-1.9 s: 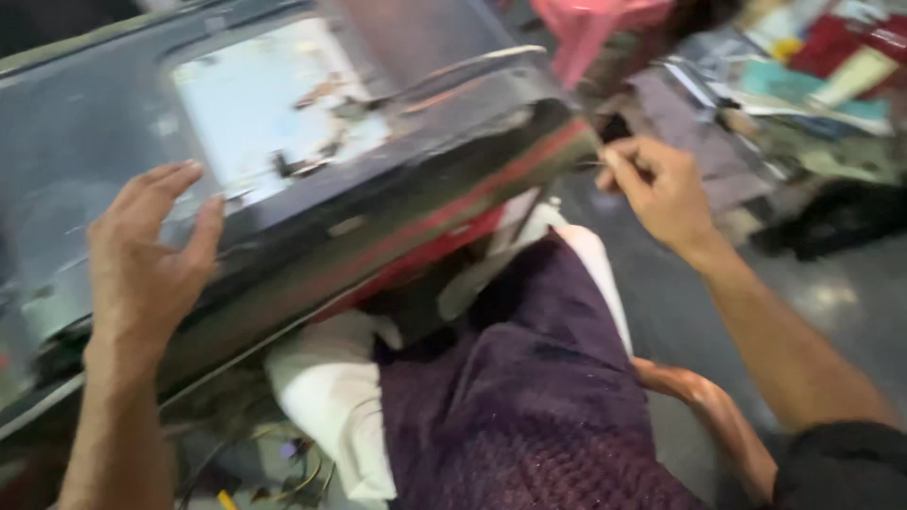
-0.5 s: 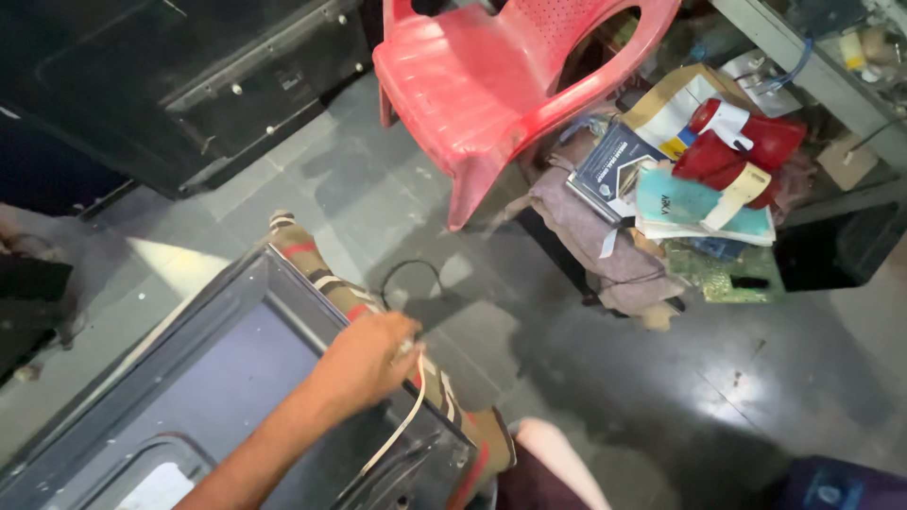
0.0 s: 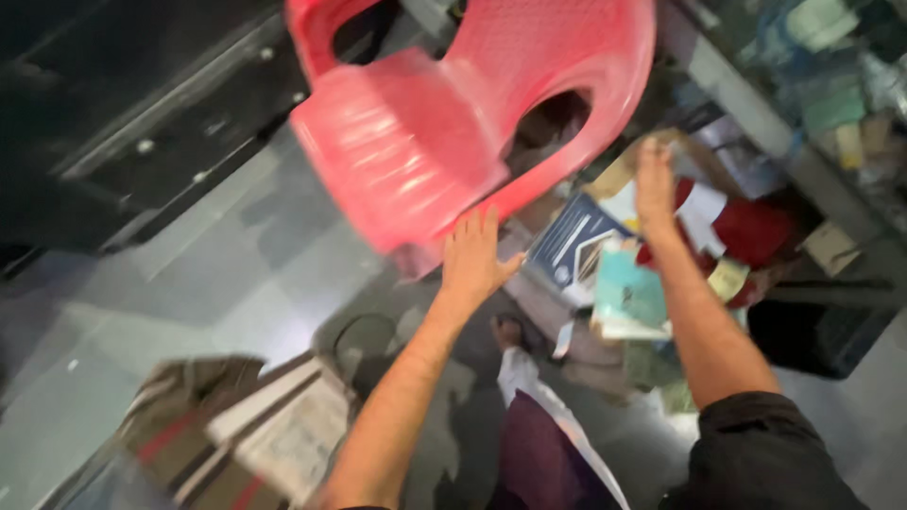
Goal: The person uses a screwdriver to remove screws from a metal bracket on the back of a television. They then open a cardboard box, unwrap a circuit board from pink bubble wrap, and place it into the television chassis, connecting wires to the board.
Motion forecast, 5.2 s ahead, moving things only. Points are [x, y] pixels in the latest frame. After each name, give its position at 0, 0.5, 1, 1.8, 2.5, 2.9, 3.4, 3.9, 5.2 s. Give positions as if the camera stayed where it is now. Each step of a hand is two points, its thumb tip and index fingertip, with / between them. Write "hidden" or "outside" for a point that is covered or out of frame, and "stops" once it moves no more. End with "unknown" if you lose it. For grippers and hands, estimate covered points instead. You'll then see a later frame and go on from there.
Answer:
red plastic chair: [446, 127] [392, 112] [367, 100] [371, 101] [355, 111] stops
cardboard box with white labels: hidden hidden outside [564, 6] [628, 168] [274, 470] outside outside outside
left hand: [524, 262]/[490, 205] [435, 239]/[412, 200] [424, 216]/[392, 196] [425, 212]/[392, 194] [476, 315]/[461, 298] outside outside outside outside
right hand: [644, 131]/[645, 138] [554, 115]/[526, 119] outside [602, 26]/[579, 25] [666, 226]/[641, 218] outside outside outside outside

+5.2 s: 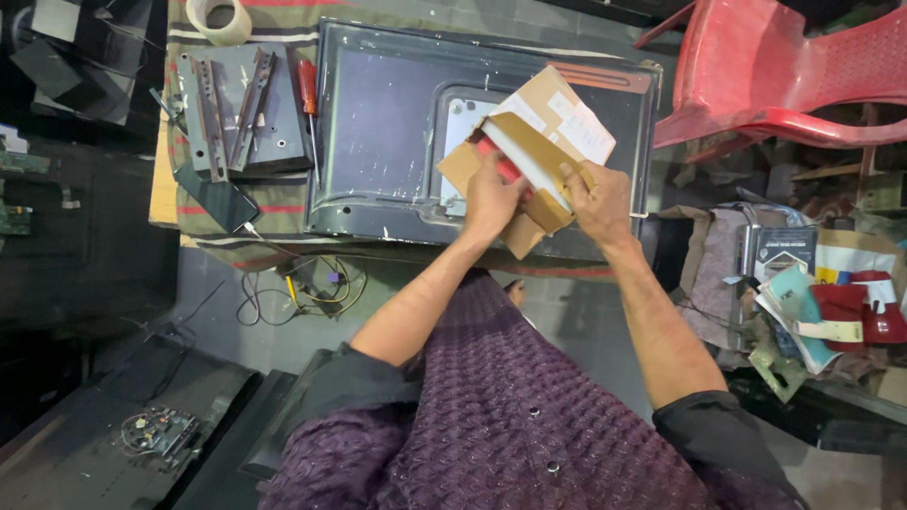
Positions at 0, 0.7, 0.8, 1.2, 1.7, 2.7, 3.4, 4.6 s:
cardboard box with white labels: [539, 149] [537, 146] [538, 146] [543, 146] [544, 150] [583, 141] [573, 141] [560, 143]
white foam sheet: [522, 159] [515, 154] [516, 154] [514, 155] [506, 161] [357, 172] [348, 164] [348, 164]
pink bubble wrap: [496, 156] [496, 156] [496, 156] hidden hidden [569, 156] [551, 154] [521, 139]
left hand: [527, 179]/[511, 161] [517, 148]/[506, 137] [522, 145]/[504, 123] [530, 150]/[491, 124] [527, 168]/[486, 140] [295, 197]/[285, 174] [549, 168]/[552, 150] [558, 156]/[560, 137]
right hand: [564, 167]/[570, 179] [546, 165]/[555, 177] [548, 166]/[555, 178] [547, 169]/[555, 185] [550, 196]/[553, 182] [615, 162]/[622, 156] [593, 163]/[600, 157] [565, 203]/[568, 187]

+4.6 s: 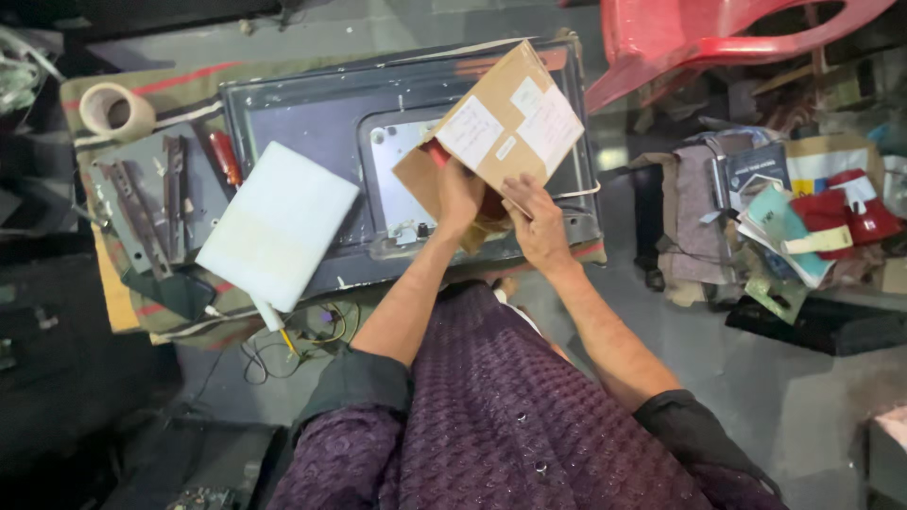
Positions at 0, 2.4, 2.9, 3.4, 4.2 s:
cardboard box with white labels: [499, 135] [569, 246] stops
white foam sheet: [278, 225] [278, 225] [278, 218] [296, 223] hidden
small white foam strip: [266, 312] [266, 312] [286, 294] [304, 278] hidden
pink bubble wrap: [442, 156] [196, 280] [251, 260] [245, 263] [328, 235]
left hand: [488, 159]/[485, 139] [190, 328]/[190, 299] [244, 308]/[246, 284] [259, 303]/[260, 283] [317, 291]/[313, 271]
right hand: [506, 204]/[505, 188] [487, 186]/[495, 146] [326, 200]/[300, 201] [300, 270]/[281, 260] unknown

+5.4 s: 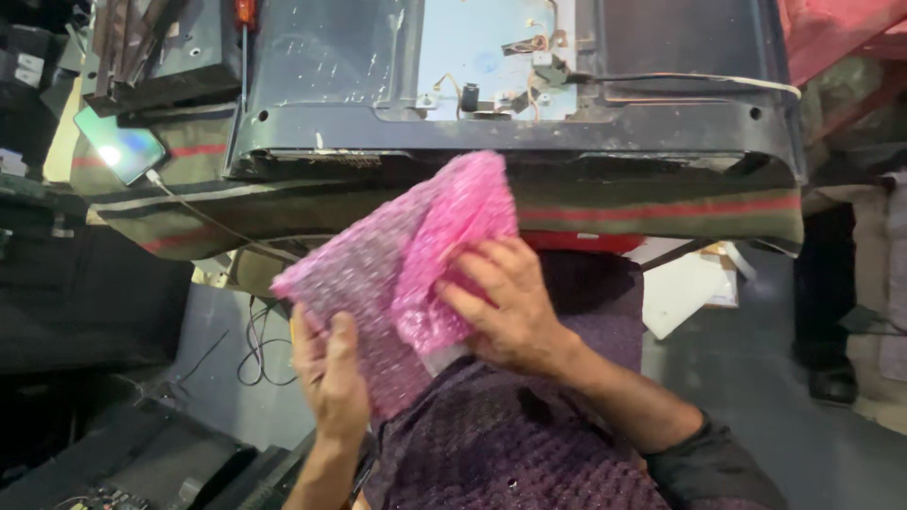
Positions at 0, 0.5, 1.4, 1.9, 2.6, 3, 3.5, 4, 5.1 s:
pink bubble wrap: [404, 276] [407, 254] [426, 263] [459, 279] [473, 289] [431, 318] [401, 325] [383, 359] [425, 289]
green TV circuit board: hidden [359, 265] [384, 258] [404, 272] hidden hidden [376, 337] [363, 366] [350, 318]
left hand: [341, 312]/[332, 277] [247, 306]/[243, 276] [276, 273]/[292, 254] [303, 258]/[330, 254] [291, 292]/[318, 273] [248, 300]/[270, 272] [265, 247]/[273, 247] [275, 256]/[294, 264] [245, 321]/[273, 289]
right hand: [445, 322]/[448, 282] [560, 267]/[563, 243] [618, 273]/[605, 256] [591, 270]/[577, 247] [586, 272]/[582, 246] [536, 355]/[530, 314] [527, 388]/[507, 356] [449, 350]/[466, 274] [646, 325]/[631, 281]

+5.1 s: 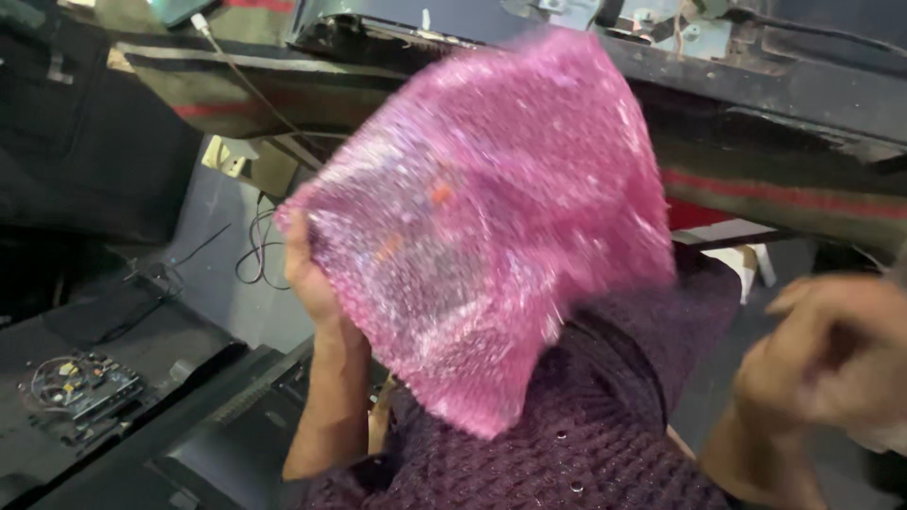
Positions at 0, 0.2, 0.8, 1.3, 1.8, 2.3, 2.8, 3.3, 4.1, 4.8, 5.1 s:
pink bubble wrap: [489, 220] [424, 180] [450, 184] [467, 193] [444, 231] [485, 252] [212, 177] [316, 311] [333, 302] [390, 280] [390, 280]
green TV circuit board: [404, 234] [367, 209] [392, 206] [418, 215] [436, 236] [470, 263] [521, 255] [556, 179] [783, 36] [592, 78] outside
short orange ribbon cable: hidden hidden hidden hidden hidden hidden hidden [598, 293] [685, 188] [586, 235] [590, 128]
left hand: [294, 214]/[327, 185] [239, 203]/[277, 158] [247, 219]/[291, 166] [281, 225]/[305, 168] [232, 208]/[274, 167] [374, 192]/[386, 186] [69, 253]/[49, 248] [244, 299]/[241, 295] [333, 298]/[333, 284] [461, 168]/[476, 123] outside
right hand: [759, 304]/[761, 255] [584, 336]/[554, 319] [517, 240]/[496, 223] [500, 242]/[481, 221] [518, 280]/[502, 250] [543, 276]/[530, 237] [595, 282]/[576, 244] [607, 248]/[619, 194] [759, 125]/[818, 65] [619, 172]/[645, 95] [612, 71]/outside

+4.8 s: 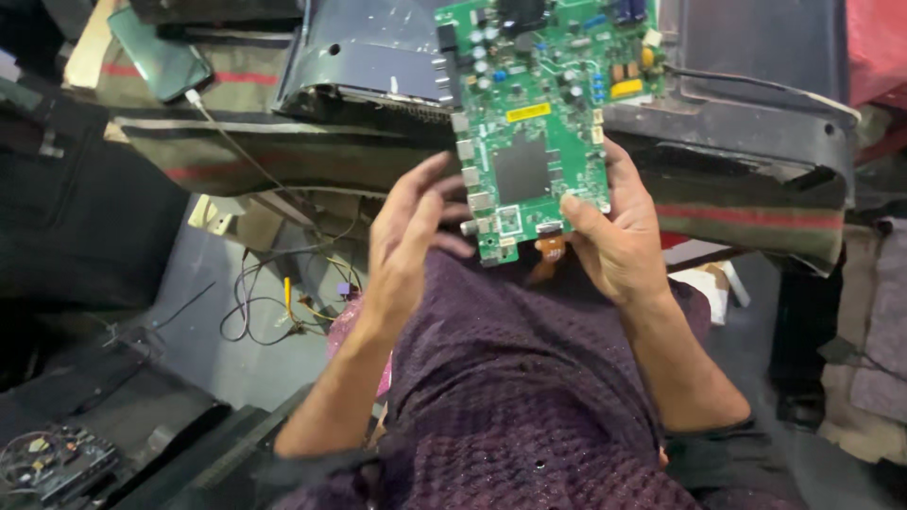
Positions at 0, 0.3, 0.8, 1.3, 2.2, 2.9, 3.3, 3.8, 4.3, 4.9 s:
green TV circuit board: [536, 120] [518, 37] outside outside outside outside outside outside outside outside
short orange ribbon cable: [547, 255] [539, 160] [502, 100] [503, 102] [499, 95] [500, 69] [500, 81] [502, 86] [499, 91] outside
left hand: [430, 202]/[441, 163] [445, 57]/[468, 41] outside outside outside outside outside outside outside outside
right hand: [568, 197]/[583, 132] [551, 114]/[567, 42] [530, 80]/[520, 52] [527, 82]/[511, 50] [518, 65]/[512, 34] [511, 70]/[503, 91] [513, 70]/[507, 96] [515, 57]/[507, 79] [506, 79]/[500, 95] outside

